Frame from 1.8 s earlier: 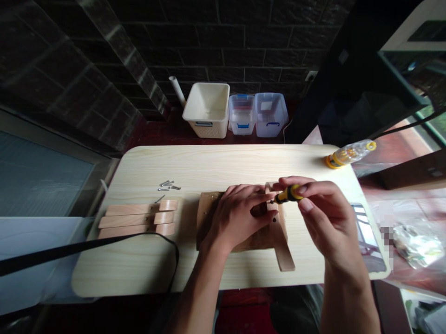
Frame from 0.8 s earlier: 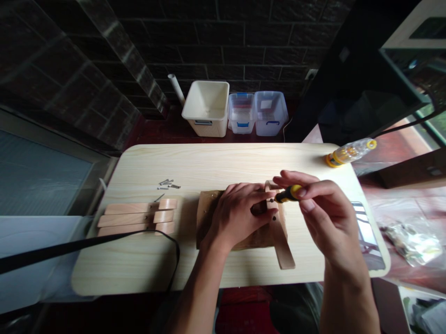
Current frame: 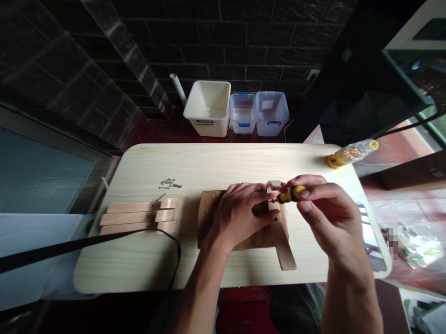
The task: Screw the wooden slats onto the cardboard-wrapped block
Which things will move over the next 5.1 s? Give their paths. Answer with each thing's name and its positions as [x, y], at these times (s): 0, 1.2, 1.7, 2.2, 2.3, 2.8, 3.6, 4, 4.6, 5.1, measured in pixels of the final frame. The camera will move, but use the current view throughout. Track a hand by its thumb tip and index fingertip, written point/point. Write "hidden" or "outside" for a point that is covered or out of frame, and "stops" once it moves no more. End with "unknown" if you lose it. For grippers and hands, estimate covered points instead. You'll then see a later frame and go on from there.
yellow and black screwdriver: [292, 194] [291, 197] [293, 197] [291, 198] [292, 198] [290, 197] [295, 193] [299, 191] stops
right hand: [299, 204]/[302, 201] [303, 206]/[301, 204] [296, 209]/[304, 201] [299, 209]/[306, 201] [302, 206]/[304, 200] [303, 203]/[303, 200] [303, 198]/[304, 197] [308, 194]/[303, 181] stops

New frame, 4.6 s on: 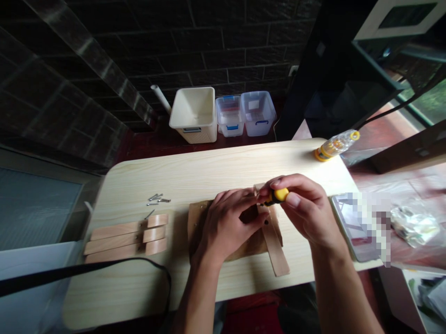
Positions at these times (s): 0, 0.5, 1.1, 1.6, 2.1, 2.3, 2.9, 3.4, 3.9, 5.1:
right hand: [285, 196]/[277, 187] [285, 198]/[279, 187] [281, 202]/[277, 184] [283, 204]/[280, 186] [287, 201]/[282, 192] [281, 205]/[283, 194] [281, 204]/[281, 196] [280, 201]/[276, 192] [281, 202]/[279, 195] [287, 201]/[280, 194]

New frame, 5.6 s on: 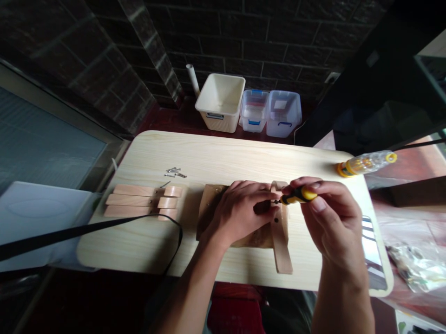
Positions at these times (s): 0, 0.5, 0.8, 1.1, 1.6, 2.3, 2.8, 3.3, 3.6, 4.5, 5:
right hand: [310, 201]/[312, 192] [308, 204]/[313, 195] [310, 203]/[315, 197] [306, 204]/[313, 200] [307, 204]/[311, 200] [310, 202]/[314, 200] stops

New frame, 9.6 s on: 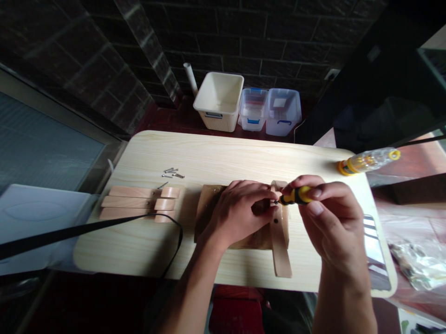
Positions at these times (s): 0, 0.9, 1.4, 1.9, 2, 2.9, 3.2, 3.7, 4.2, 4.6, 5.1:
right hand: [306, 205]/[312, 199] [308, 204]/[314, 199] [307, 205]/[313, 199] [307, 205]/[314, 199] [312, 204]/[316, 200] [311, 203]/[316, 201] [307, 205]/[314, 200] [308, 205]/[314, 202] [312, 204]/[315, 201] stops

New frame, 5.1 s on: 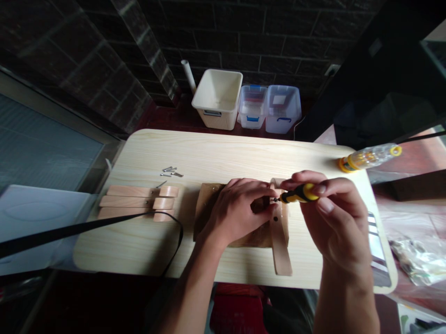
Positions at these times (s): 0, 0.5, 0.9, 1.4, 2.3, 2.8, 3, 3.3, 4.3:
right hand: [315, 200]/[317, 197] [312, 201]/[317, 198] [314, 200]/[315, 197] [312, 203]/[317, 199] [307, 204]/[315, 198] [310, 204]/[318, 198] [307, 205]/[317, 197] [308, 204]/[318, 199] [310, 202]/[315, 195]

